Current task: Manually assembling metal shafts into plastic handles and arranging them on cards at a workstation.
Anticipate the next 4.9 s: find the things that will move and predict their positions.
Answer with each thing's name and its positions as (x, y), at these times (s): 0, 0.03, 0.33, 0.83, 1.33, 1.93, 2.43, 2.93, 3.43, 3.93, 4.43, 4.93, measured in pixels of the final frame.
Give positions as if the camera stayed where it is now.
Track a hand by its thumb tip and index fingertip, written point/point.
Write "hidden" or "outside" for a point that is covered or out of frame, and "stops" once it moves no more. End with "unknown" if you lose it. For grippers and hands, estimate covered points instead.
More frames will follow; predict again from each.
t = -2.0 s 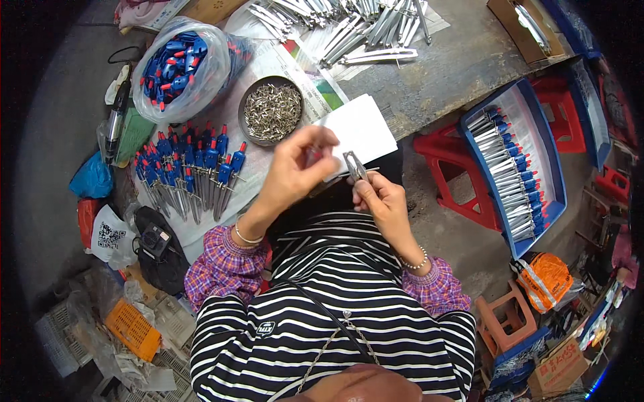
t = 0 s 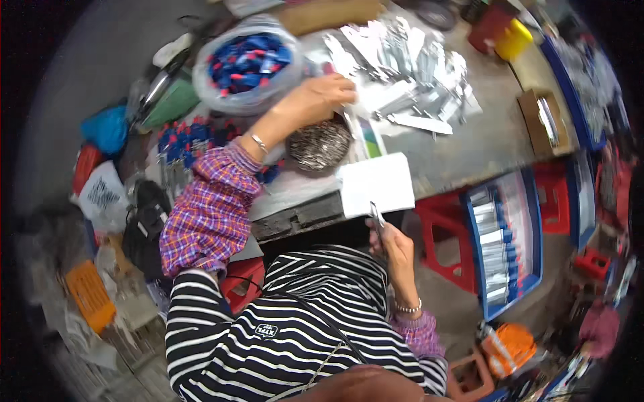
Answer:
metal compass legs with cross screw: (378, 223) (379, 221) (384, 225) (362, 230) (359, 227) (362, 222) (380, 233) (385, 235) (367, 239) (352, 241) stops
blue plastic handle with red tip: hidden hidden hidden hidden (318, 163) (374, 202) (373, 205) (386, 199) (357, 203) (335, 210) (333, 223) (335, 209)
left hand: (328, 100)/(345, 99) (329, 103)/(348, 101) (267, 76)/(281, 67) (224, 67)/(228, 59) (245, 92)/(249, 78) (212, 51)/(212, 38) (369, 199)/(386, 197) (372, 199)/(385, 192) (337, 202)/(353, 193) (321, 205)/(334, 195) (325, 214)/(337, 210) (325, 197)/(335, 193)
right hand: (384, 229)/(369, 226) (385, 228)/(369, 225) (382, 230)/(375, 231) (359, 233)/(354, 237) (357, 234)/(352, 239) (360, 228)/(353, 229) (378, 237)/(369, 237) (382, 241)/(375, 246) (365, 243)/(360, 249) (352, 246)/(348, 254) stops

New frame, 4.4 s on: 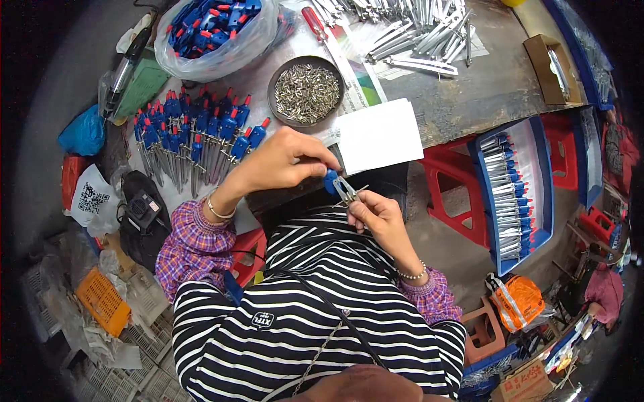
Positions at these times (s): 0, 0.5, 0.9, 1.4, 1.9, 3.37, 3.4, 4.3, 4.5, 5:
blue plastic handle with red tip: (331, 181) (332, 165) (335, 180) (333, 187) (336, 191) stops
left hand: (321, 173)/(334, 167) (318, 154)/(329, 148) (327, 185)/(343, 168) (329, 199)/(338, 179) stops

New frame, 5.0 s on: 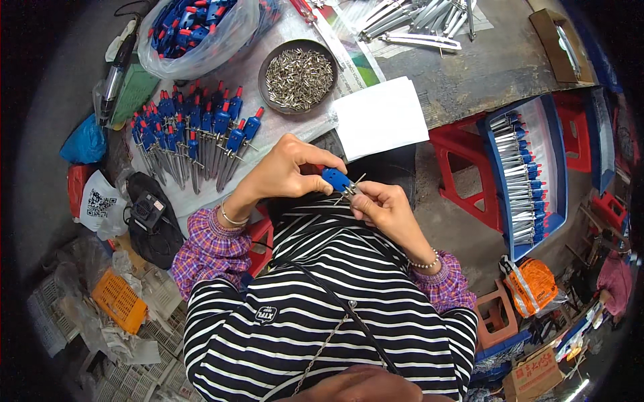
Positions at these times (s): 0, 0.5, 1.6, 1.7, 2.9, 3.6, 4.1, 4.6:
metal compass legs with cross screw: (351, 192) (352, 191) (362, 185) (362, 180) (353, 171) (358, 176) (364, 181) (360, 184)
blue plastic handle with red tip: (336, 180) (336, 179) (346, 165) (349, 161) (342, 150) (350, 158) (355, 162) (345, 162)
left hand: (329, 188)/(341, 169) (329, 188)/(342, 169) (288, 77)/(290, 71) (283, 77)/(288, 70) (321, 136)/(326, 133) (336, 156)/(339, 149) (342, 158)/(345, 154) (340, 172)/(347, 148)
right hand: (353, 198)/(350, 205) (350, 198)/(346, 199) (359, 189)/(356, 194) (360, 185)/(357, 191) (354, 176)/(349, 181) (357, 184)/(352, 190) (363, 187)/(358, 197) (361, 188)/(359, 196)

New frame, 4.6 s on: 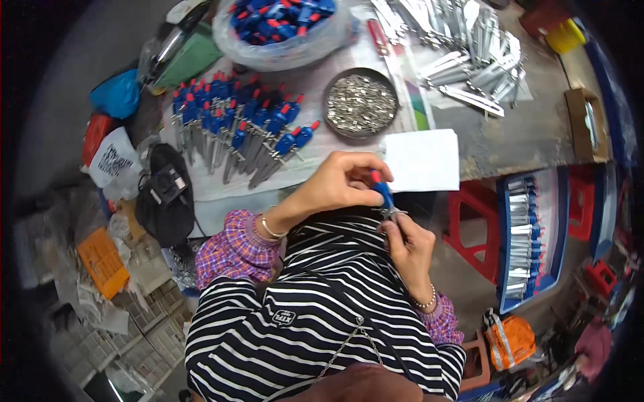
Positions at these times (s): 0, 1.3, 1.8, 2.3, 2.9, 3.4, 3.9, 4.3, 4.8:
metal compass legs with cross screw: (390, 216) (391, 212) (398, 211) (386, 210) (388, 213) (383, 218) (383, 222) (386, 220) (406, 209)
blue plastic handle with red tip: (382, 193) (385, 188) (394, 188) (382, 187) (383, 190) (378, 197) (379, 199) (382, 198) (404, 184)
left hand: (378, 201)/(388, 181) (346, 113)/(352, 106) (366, 150)/(376, 146) (368, 188)/(370, 178) (370, 187)/(376, 170) (373, 196)/(379, 177) (373, 196)/(380, 182) (376, 196)/(385, 185) (371, 41)/(389, 39)
right hand: (391, 220)/(387, 226) (389, 216)/(381, 220) (398, 215)/(391, 221) (383, 214)/(378, 219) (386, 219)/(383, 217) (381, 225)/(374, 233) (381, 226)/(373, 233) (385, 224)/(375, 223) (404, 211)/(394, 206)

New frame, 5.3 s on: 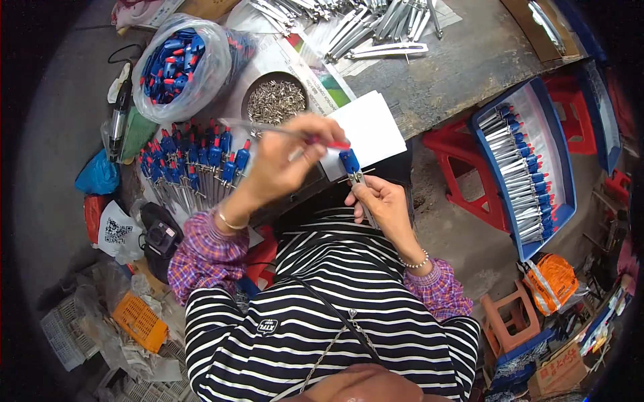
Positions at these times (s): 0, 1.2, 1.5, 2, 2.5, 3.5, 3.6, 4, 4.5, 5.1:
red-handled metal file: (292, 134) (263, 121) (299, 58) (293, 53) stops
metal compass legs with cross screw: (359, 183) (358, 181) (362, 183) (365, 183) (338, 196) (185, 193) (184, 193) hidden hidden hidden
blue plastic handle with red tip: (349, 161) (348, 158) (350, 159) (355, 157) (328, 170) (182, 165) (181, 166) hidden hidden hidden
metal compass legs with cross screw: (390, 50) (390, 50) (390, 50) (390, 50) (390, 50) (390, 50) (390, 50) (388, 60) (407, 85) (356, 180)
left hand: (323, 149)/(326, 136) (290, 120)/(295, 108) (276, 60)/(292, 52) (277, 65)/(295, 54) (325, 183)/(328, 160) (171, 161)/(170, 151) (175, 162)/(174, 151) (208, 163)/(210, 152) (283, 157)/(287, 135) (341, 195)/(344, 181)
right hand: (356, 186)/(349, 191) (355, 186)/(347, 188) (358, 185)/(350, 186) (362, 188)/(353, 186) (340, 205)/(333, 199) (386, 143)/(382, 131) (403, 120)/(399, 106) (427, 75)/(422, 55) (462, 99)/(454, 87) (391, 167)/(384, 157)

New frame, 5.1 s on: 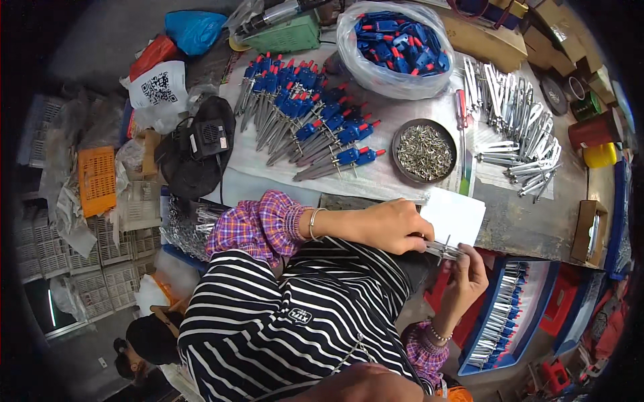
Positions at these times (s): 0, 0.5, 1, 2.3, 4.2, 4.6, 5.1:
metal compass legs with cross screw: (443, 249) (432, 244) (425, 248) (412, 253) (397, 254) stops
blue plastic handle with red tip: hidden hidden hidden (403, 49) (399, 239) stops
left hand: (420, 249)/(426, 241) (410, 244)/(414, 241) (421, 233)/(431, 228) (395, 53)/(398, 46) (389, 246)/(405, 237) (387, 245)/(403, 237) (384, 241)/(402, 236)
right hand: (458, 256)/(458, 246) (432, 241)/(422, 229) (421, 248)/(410, 241) (410, 253)/(397, 257) (394, 255)/(383, 261) stops

